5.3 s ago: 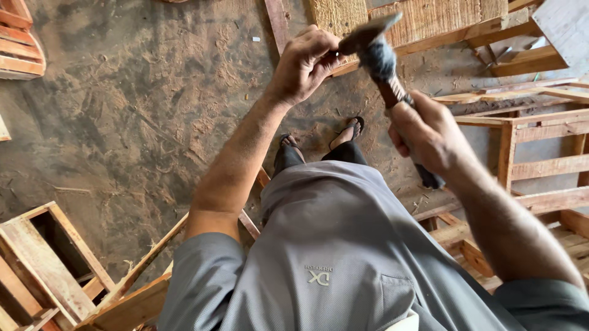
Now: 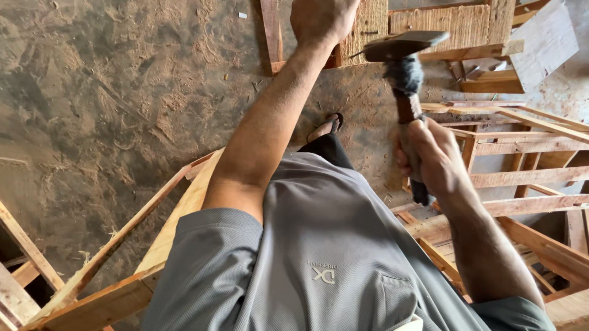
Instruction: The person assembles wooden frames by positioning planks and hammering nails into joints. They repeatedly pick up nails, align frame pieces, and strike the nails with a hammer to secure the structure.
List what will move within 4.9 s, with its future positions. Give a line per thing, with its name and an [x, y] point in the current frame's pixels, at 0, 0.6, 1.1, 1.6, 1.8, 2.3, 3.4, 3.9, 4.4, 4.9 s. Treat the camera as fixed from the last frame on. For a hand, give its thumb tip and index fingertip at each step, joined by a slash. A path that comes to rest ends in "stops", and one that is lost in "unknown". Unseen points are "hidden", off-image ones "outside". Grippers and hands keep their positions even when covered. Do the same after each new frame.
hammer with taped wooden handle: [407, 97] [515, 77] [519, 171] [526, 178] [383, 101] [404, 144] [416, 129] [409, 143] [400, 149] [402, 148]
wooden frame with wide rough planks: [414, 28] hidden hidden [412, 18] [413, 20] [419, 13] [440, 18] stops
metal nail: hidden hidden hidden hidden hidden hidden [370, 167] [369, 105] [368, 12] [362, 26]
right hand: [425, 131]/[412, 152] [478, 126]/[459, 142] [474, 127]/[455, 138] [418, 120]/[410, 128] [399, 133]/[397, 154] [410, 156]/[401, 174] [421, 146]/[413, 164] [413, 158]/[403, 174] [404, 162]/[394, 177] [405, 161]/[395, 177]

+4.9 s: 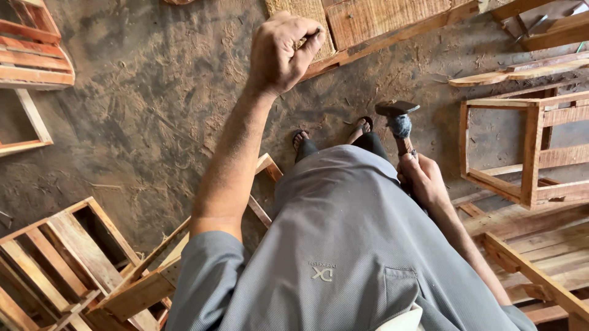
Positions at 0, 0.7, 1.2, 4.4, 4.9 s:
hammer with taped wooden handle: [403, 140] [415, 123] [415, 79] [396, 12] [487, 46]
metal nail: [315, 34] [316, 37] [324, 40] [315, 21] [315, 21]
left hand: [319, 32]/[316, 37] [328, 34]/[323, 36] [330, 39]/[328, 39] unknown
right hand: [406, 153]/[401, 171] [424, 137]/[414, 156] [421, 113]/[406, 123] [404, 41]/[406, 70] [463, 26]/[444, 62]

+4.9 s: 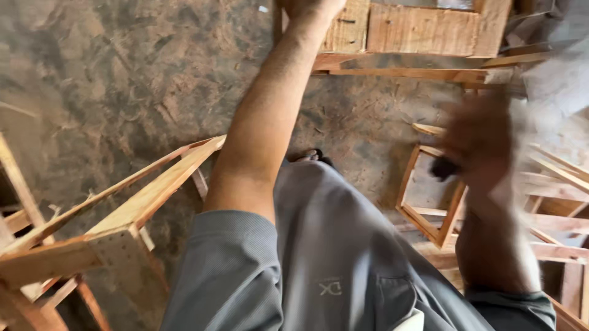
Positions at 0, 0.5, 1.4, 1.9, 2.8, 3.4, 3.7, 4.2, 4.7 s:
hammer with taped wooden handle: [488, 129] [518, 161] [492, 173] hidden hidden [400, 81] [537, 171] [524, 140] [512, 88]
wooden frame with wide rough planks: hidden [407, 25] [407, 39] [411, 42] [417, 45] [419, 32] [412, 37] [406, 41] [410, 33]
right hand: [478, 106]/[447, 126] [520, 161]/[466, 155] [471, 154]/[446, 158] [441, 126]/[427, 137] [444, 125]/[421, 144] [409, 106]/[405, 138] [507, 144]/[468, 155] [469, 136]/[444, 142] [456, 115]/[459, 107]

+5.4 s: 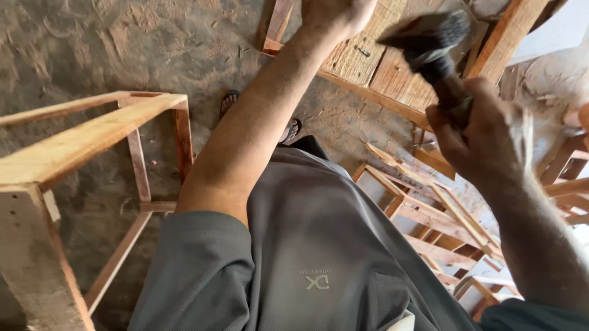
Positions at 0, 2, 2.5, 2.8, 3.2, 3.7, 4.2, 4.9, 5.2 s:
hammer with taped wooden handle: [442, 75] [448, 88] [369, 194] [344, 198] [380, 247] [354, 226] [342, 212] [368, 205] [391, 189]
wooden frame with wide rough planks: [400, 64] [396, 48] [386, 62] stops
metal nail: hidden hidden hidden hidden hidden hidden [344, 32] [342, 35] [343, 48]
left hand: outside/[353, 9] outside [263, 14]/[266, 18] [274, 106]/[276, 108] [288, 126]/[288, 129] [294, 102]/[293, 107] [348, 31]/[344, 28] [345, 37]/[346, 33] [342, 55]/[348, 46]
right hand: [437, 117]/[458, 108] [423, 129]/[434, 139] [351, 201]/[350, 209] [331, 208]/[330, 216] [343, 243]/[343, 238] [325, 232]/[332, 227] [321, 216]/[327, 219] [347, 224]/[346, 218] [377, 211]/[356, 199]

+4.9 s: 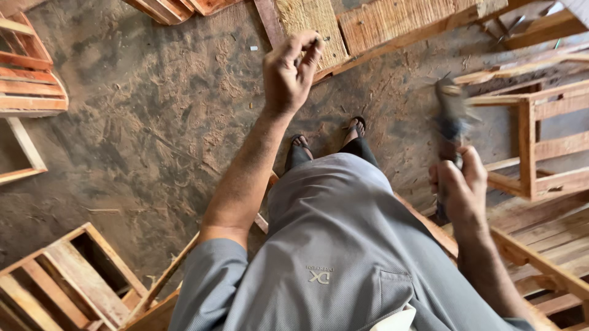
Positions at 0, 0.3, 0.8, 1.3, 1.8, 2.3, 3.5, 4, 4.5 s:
hammer with taped wooden handle: [450, 138] [442, 110] [434, 69] [387, 79] [412, 71] [472, 135] [389, 96] [508, 78] [460, 25]
wooden frame with wide rough planks: [377, 23] [377, 23] [377, 23] [382, 3] [382, 11] [388, 12] [376, 11] [329, 29] [317, 42]
metal nail: [319, 40] [327, 47] [336, 54] [336, 53] [336, 53] [336, 53] hidden hidden hidden
left hand: [319, 42]/[317, 39] [327, 53]/[324, 46] [335, 55]/[331, 47] [299, 4]/[294, 20] [303, 7]/[296, 35] [308, 6]/[306, 28] [294, 18]/[287, 49] [344, 122]/[341, 132] outside
right hand: [441, 167]/[439, 163] [442, 137]/[421, 141] [411, 96]/[399, 119] [411, 92]/[404, 122] [423, 103]/[413, 131] [473, 111]/[443, 137] [396, 128]/[396, 154] [476, 102]/[478, 98] [454, 58]/[443, 27]

